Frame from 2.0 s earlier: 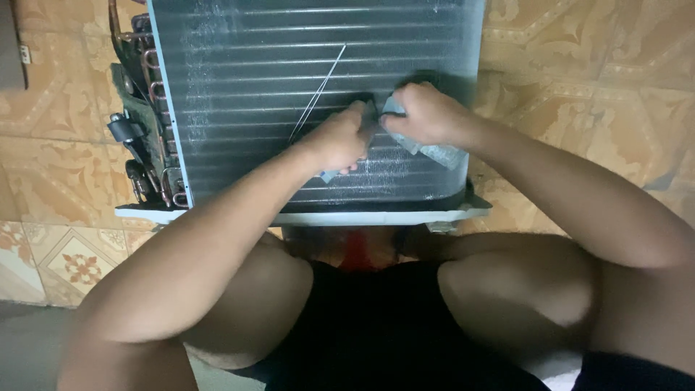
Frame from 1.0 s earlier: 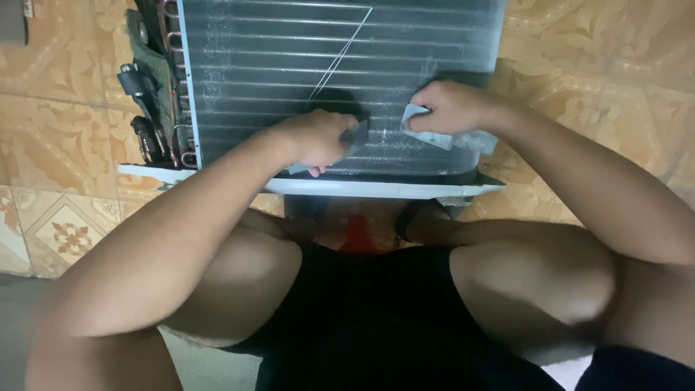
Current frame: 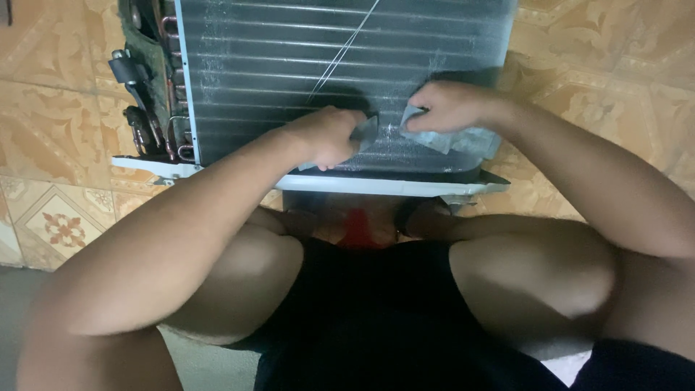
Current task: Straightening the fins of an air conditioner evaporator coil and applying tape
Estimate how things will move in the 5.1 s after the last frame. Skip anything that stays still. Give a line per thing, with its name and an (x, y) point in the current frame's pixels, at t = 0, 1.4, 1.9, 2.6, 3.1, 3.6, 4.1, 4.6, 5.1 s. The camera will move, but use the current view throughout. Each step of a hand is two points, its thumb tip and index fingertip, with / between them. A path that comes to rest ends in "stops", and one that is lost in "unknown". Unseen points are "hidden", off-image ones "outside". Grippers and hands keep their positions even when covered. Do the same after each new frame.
bent metal strip with a blue mark: (353, 141) (377, 138) (382, 129) (382, 127) (384, 144) (379, 143) (384, 139) (380, 129) (387, 113)
flat galvanized metal strip: (451, 135) (450, 152) (440, 132) (444, 116) (446, 115) (447, 111) (446, 117) (469, 100) (474, 77)
left hand: (355, 143)/(362, 129) (378, 140)/(385, 126) (378, 132)/(382, 119) (366, 132)/(378, 111) (362, 146)/(378, 139) (375, 134)/(377, 131) (379, 132)/(380, 128) (368, 128)/(394, 114) (370, 114)/(393, 90)
right hand: (408, 132)/(432, 132) (412, 139)/(435, 145) (413, 122)/(435, 128) (424, 106)/(427, 85) (427, 106)/(429, 94) (423, 92)/(423, 87) (418, 88)/(418, 87) (453, 82)/(444, 52) (471, 91)/(465, 70)

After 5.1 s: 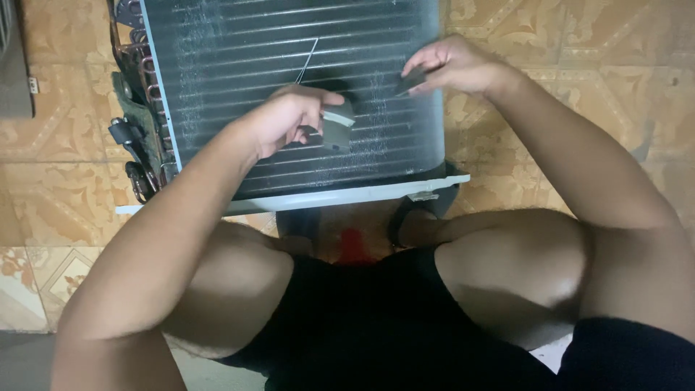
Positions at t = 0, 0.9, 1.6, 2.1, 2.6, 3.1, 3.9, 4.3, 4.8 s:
bent metal strip with a blue mark: (337, 122) (285, 72) (332, 73) (338, 69) (301, 131) (292, 160) (377, 127) (387, 102) (281, 114)
flat galvanized metal strip: (417, 80) (444, 33) (457, 21) (448, 31) (416, 103) (364, 110) hidden hidden (445, 51)
left hand: (317, 124)/(342, 103) (315, 58)/(316, 77) (343, 63)/(346, 48) (349, 67)/(352, 47) (315, 104)/(312, 128) (319, 164)/(322, 177) (383, 149)/(377, 126) (386, 116)/(373, 85) (288, 96)/(317, 83)
right hand: (418, 93)/(408, 76) (413, 49)/(409, 31) (428, 18)/(414, 12) (412, 36)/(406, 26) (452, 126)/(442, 109) (398, 151)/(402, 144) (384, 88)/(389, 85) (415, 59)/(419, 58) (458, 78)/(445, 61)

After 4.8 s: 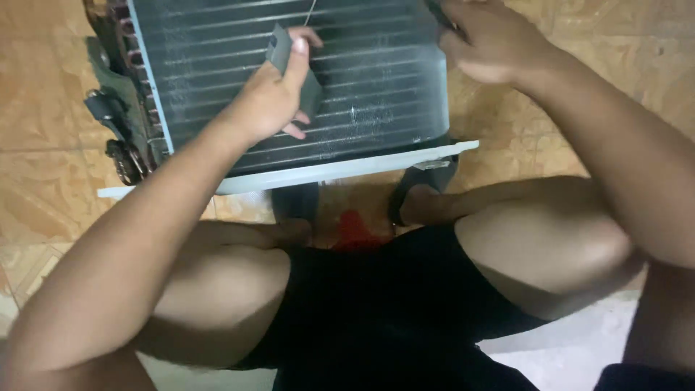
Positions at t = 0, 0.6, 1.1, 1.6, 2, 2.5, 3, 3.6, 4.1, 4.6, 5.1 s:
bent metal strip with a blue mark: (293, 67) (333, 81) (333, 104) (348, 99) (361, 108) (355, 109) (348, 110) (351, 115) (343, 134) stops
flat galvanized metal strip: (440, 17) (415, 84) (431, 91) (445, 100) (441, 100) (434, 95) (398, 63) (473, 82) stops
left hand: (302, 43)/(325, 41) (333, 88)/(353, 85) (322, 108)/(342, 99) (330, 104)/(346, 81) (344, 114)/(357, 105) (343, 110)/(354, 104) (324, 101)/(332, 95) (327, 126)/(330, 114) (362, 180)/(367, 165) (350, 181)/(359, 155) (394, 198)/(383, 172)
right hand: (453, 38)/(440, 26) (453, 56)/(430, 34) (448, 89)/(450, 84) (435, 104)/(436, 100) (415, 106)/(429, 105) (411, 95)/(425, 100) (397, 85)/(393, 42) outside unknown

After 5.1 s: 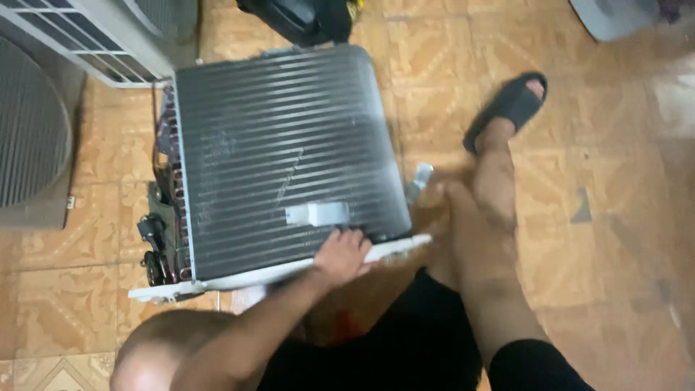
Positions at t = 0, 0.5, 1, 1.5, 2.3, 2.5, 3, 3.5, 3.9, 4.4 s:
flat galvanized metal strip: (418, 182) (418, 182) (440, 148) (390, 187) (391, 205) (386, 208) (355, 215) (364, 225) (364, 213) (363, 214)
air conditioner unit with finned coil: (277, 161) (277, 161) (277, 161) (277, 161) (285, 147) (284, 151) (290, 146) (293, 155) (293, 161) (293, 170)
left hand: (371, 263)/(361, 242) (372, 255)/(358, 240) (374, 250)/(363, 235) (378, 250)/(366, 232) (379, 250)/(361, 225) (381, 248)/(361, 230) (272, 261)/(251, 238) (269, 266)/(260, 254) (275, 279)/(259, 271) (288, 215)/(274, 194)
right hand: (511, 93)/(506, 103) (528, 102)/(508, 97) (491, 134)/(485, 131) (386, 202)/(392, 199) (388, 208)/(392, 207) (388, 209)/(393, 208) (371, 219)/(378, 221) (376, 226)/(382, 226) (380, 226)/(388, 219) (379, 219)/(387, 216)

